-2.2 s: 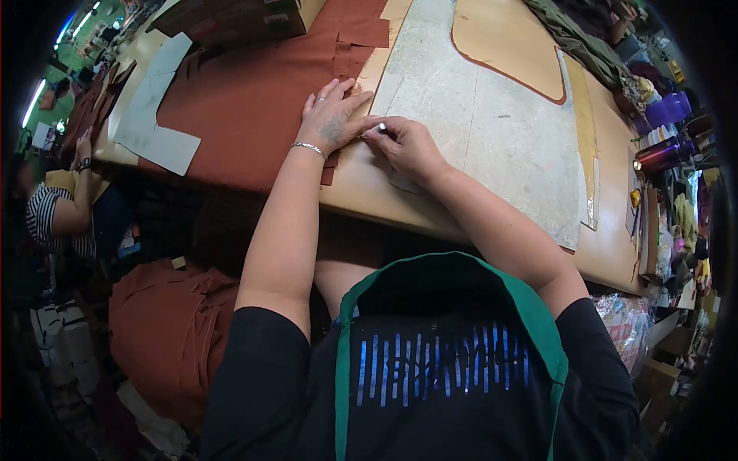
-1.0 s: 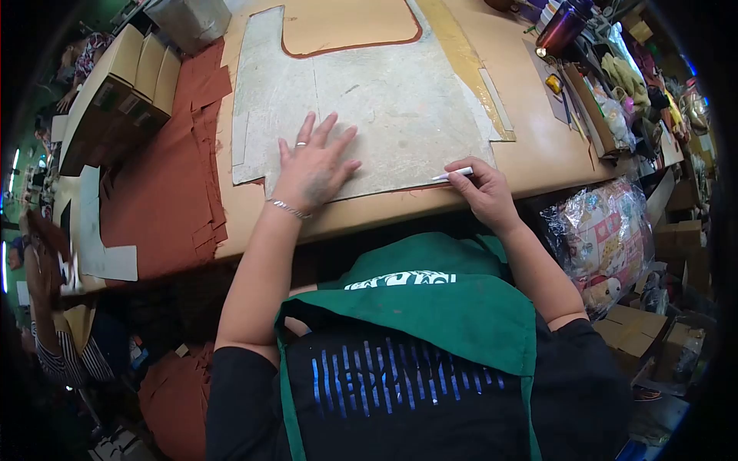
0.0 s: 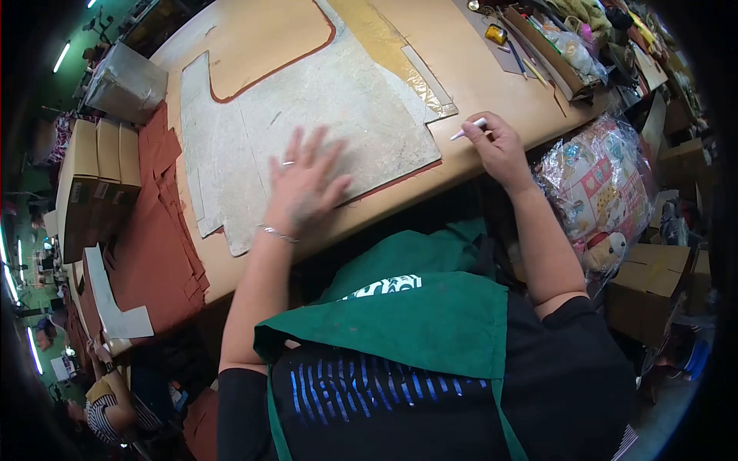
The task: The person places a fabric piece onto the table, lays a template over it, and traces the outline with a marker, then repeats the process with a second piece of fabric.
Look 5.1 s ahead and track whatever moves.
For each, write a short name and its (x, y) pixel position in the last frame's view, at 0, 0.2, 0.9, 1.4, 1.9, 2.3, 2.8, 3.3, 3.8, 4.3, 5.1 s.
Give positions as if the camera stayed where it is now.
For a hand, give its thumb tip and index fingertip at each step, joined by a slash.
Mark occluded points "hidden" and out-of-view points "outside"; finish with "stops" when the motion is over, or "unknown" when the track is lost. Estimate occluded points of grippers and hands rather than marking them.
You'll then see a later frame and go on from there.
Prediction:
grey U-cut pattern template with yellow tape: (297, 129) (297, 129) (297, 129) (300, 130) (302, 150) stops
white marker pen: (469, 128) (444, 117) (486, 105) (435, 74) (452, 91) (455, 90) (455, 75) (203, 45) (203, 55) (187, 53) (206, 44)
rust-red U-cut fabric piece: (280, 76) (280, 76) (280, 76) (279, 71) (284, 85) (292, 83) (290, 97) stops
left hand: (351, 186)/(342, 145) (408, 189)/(411, 155) (323, 153)/(324, 128) (201, 190)/(186, 186) (207, 208)/(193, 197) (228, 111)/(215, 105) (207, 93)/(189, 91) (206, 91)/(193, 85) (206, 92)/(194, 85) (199, 91)/(194, 84) (200, 91)/(195, 85)
right hand: (465, 126)/(466, 130) (441, 118)/(443, 118) (473, 107)/(478, 118) (426, 77)/(433, 69) (439, 91)/(447, 83) (439, 91)/(446, 84) (441, 79)/(445, 73) (199, 55)/(205, 51) (198, 65)/(206, 59) (182, 57)/(188, 60) (202, 53)/(208, 52)

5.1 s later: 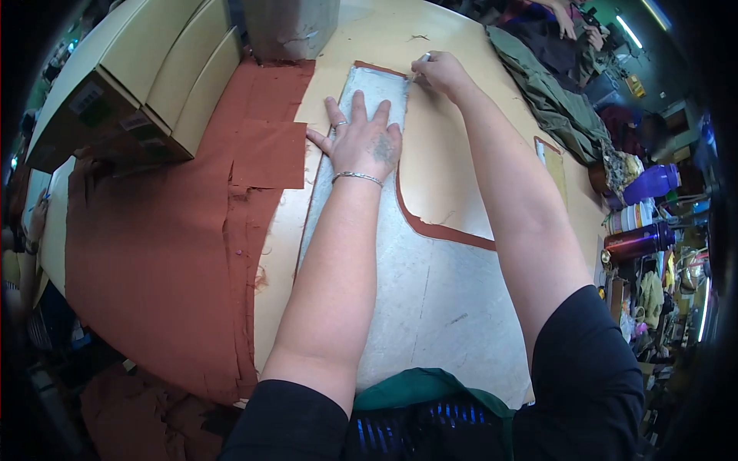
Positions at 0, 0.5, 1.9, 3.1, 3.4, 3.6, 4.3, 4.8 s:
white marker pen: (423, 60) (427, 96) (413, 204) (543, 242) (549, 220) (545, 186) (553, 142) (550, 168)
left hand: (390, 129)/(384, 106) (385, 132)/(382, 105) (418, 317)/(412, 273) (508, 337)/(518, 300) (518, 338)/(528, 303) (518, 338)/(529, 303) (542, 290)/(544, 260) (550, 245)/(551, 204)
right hand: (409, 64)/(413, 69) (415, 95)/(414, 99) (405, 211)/(406, 207) (540, 248)/(535, 245) (544, 228)/(541, 223) (539, 193)/(538, 191) (551, 138)/(546, 142) (547, 162)/(540, 168)

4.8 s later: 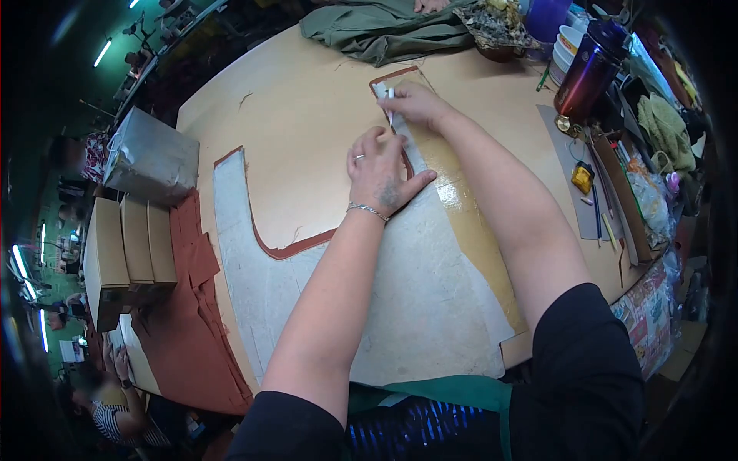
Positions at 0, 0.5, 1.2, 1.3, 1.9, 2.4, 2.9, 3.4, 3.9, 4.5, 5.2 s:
grey U-cut pattern template with yellow tape: (398, 282) (398, 282) (398, 282) (398, 282) (398, 282) (398, 282) (398, 282) (388, 354) (370, 272) (361, 255) (408, 271)
white marker pen: (391, 99) (372, 74) (415, 56) (444, 57) (549, 263) (519, 200) (555, 353) (541, 337) (532, 264) hidden hidden
rust-red U-cut fabric piece: (311, 242) (311, 242) (311, 242) (311, 242) (311, 242) (311, 242) (311, 242) (348, 261) (338, 198) (332, 193) (345, 172)
left hand: (430, 178)/(399, 138) (433, 178)/(401, 130) (434, 175)/(405, 134) (435, 175)/(406, 134) (458, 227)/(447, 189) unknown
right hand: (377, 100)/(384, 108) (361, 81)/(372, 81) (405, 59)/(415, 60) (431, 59)/(439, 62) (547, 256)/(542, 255) (509, 203)/(508, 196) (548, 352)/(548, 348) (533, 348)/(540, 333) (516, 278)/(529, 255) (497, 257)/(521, 239) (533, 237)/(545, 221)

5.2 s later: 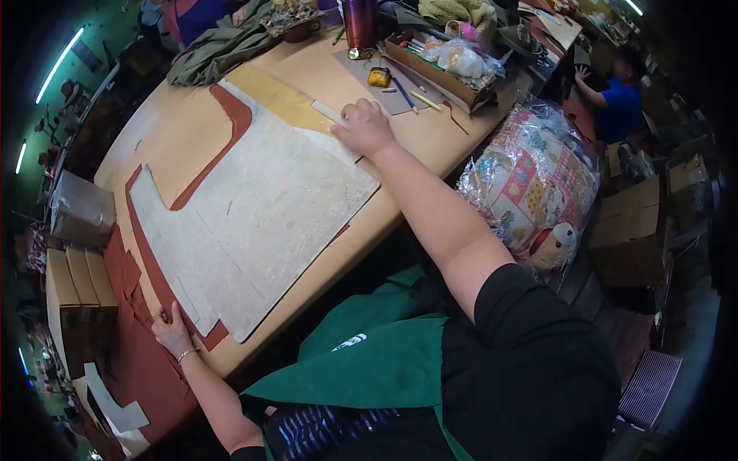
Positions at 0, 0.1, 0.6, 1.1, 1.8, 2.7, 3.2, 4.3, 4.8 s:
grey U-cut pattern template with yellow tape: (256, 202) (257, 203) (258, 202) (250, 209) (253, 220) (247, 221) (245, 221) (260, 314) (260, 314)
rust-red U-cut fabric piece: (211, 167) (212, 167) (211, 166) (186, 184) outside outside stops
rust-red U-cut fabric piece: (141, 352) (141, 352) (141, 352) (141, 352) (141, 352) (141, 352) (137, 369) (183, 278) (264, 218)
left hand: (174, 303)/(162, 309) (174, 303)/(165, 311) (167, 297)/(164, 305) (144, 304)/(145, 296) unknown
right hand: (336, 130)/(346, 117) (335, 130)/(346, 117) (330, 134)/(347, 118) (328, 136)/(345, 115) (336, 126)/(352, 106) (330, 133)/(346, 113) (329, 133)/(345, 114) (331, 124)/(344, 106) (362, 126)/(371, 112)

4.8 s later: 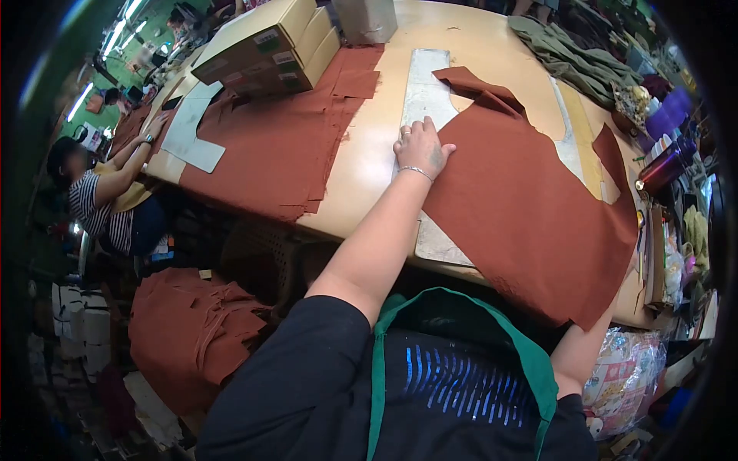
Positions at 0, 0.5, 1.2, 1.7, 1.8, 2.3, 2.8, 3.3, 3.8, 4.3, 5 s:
grey U-cut pattern template with yellow tape: (438, 242) (438, 242) (438, 242) (438, 242) (438, 242) (438, 242) (438, 242) (438, 242) (438, 242) (453, 79) (591, 237)
white marker pen: hidden (600, 301) (607, 245) (607, 206) (606, 198) (590, 204) (540, 199) (541, 198) (578, 148) hidden hidden
rust-red U-cut fabric piece: (519, 202) (527, 207) (527, 56) (499, 137) (500, 156) (484, 194) (478, 197) (479, 182) (508, 189) (508, 189) (483, 187)
left hand: (452, 149)/(426, 123) (443, 148)/(434, 140) outside (374, 92)/(372, 92) (379, 122)/(377, 119) (379, 126)/(363, 117) (413, 72)/(390, 76) (407, 69)/(396, 42) unknown
right hand: (613, 238)/(621, 236) (590, 295)/(596, 293) (647, 99)/(644, 102) (603, 166)/(598, 166) (591, 190)/(590, 188) (575, 204)/(593, 189) (532, 194)/(542, 191) (532, 194)/(543, 191) (566, 146)/(577, 145) (585, 135)/(599, 138) (613, 198)/(616, 187)

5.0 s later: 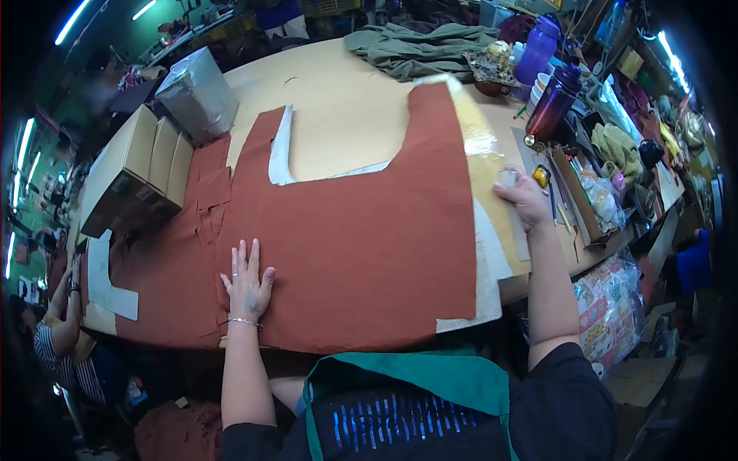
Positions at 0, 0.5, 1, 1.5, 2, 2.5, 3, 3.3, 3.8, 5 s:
grey U-cut pattern template with yellow tape: (489, 236) (530, 119) (574, 151) (572, 157) (574, 176) (614, 204) (620, 211) (609, 211) (599, 192) (570, 223)
white marker pen: hidden hidden hidden hidden (663, 298) (681, 347) (680, 362) (678, 357) (679, 334) hidden
rust-red U-cut fabric piece: (352, 254) (357, 250) (366, 250) (364, 251) (361, 251) (370, 260) (424, 243) (395, 252) (357, 248) (354, 266)
left hand: (277, 269)/(255, 243) (404, 341)/(403, 283) (447, 281)/(428, 232) unknown
right hand: (498, 184)/(498, 170) (582, 149)/(591, 146) (617, 191)/(625, 187) (633, 201)/(640, 196) (659, 286)/(664, 275) (684, 332)/(685, 323) (681, 351)/(687, 341) (681, 345)/(686, 337) (678, 323)/(677, 312) (667, 338)/(667, 318)

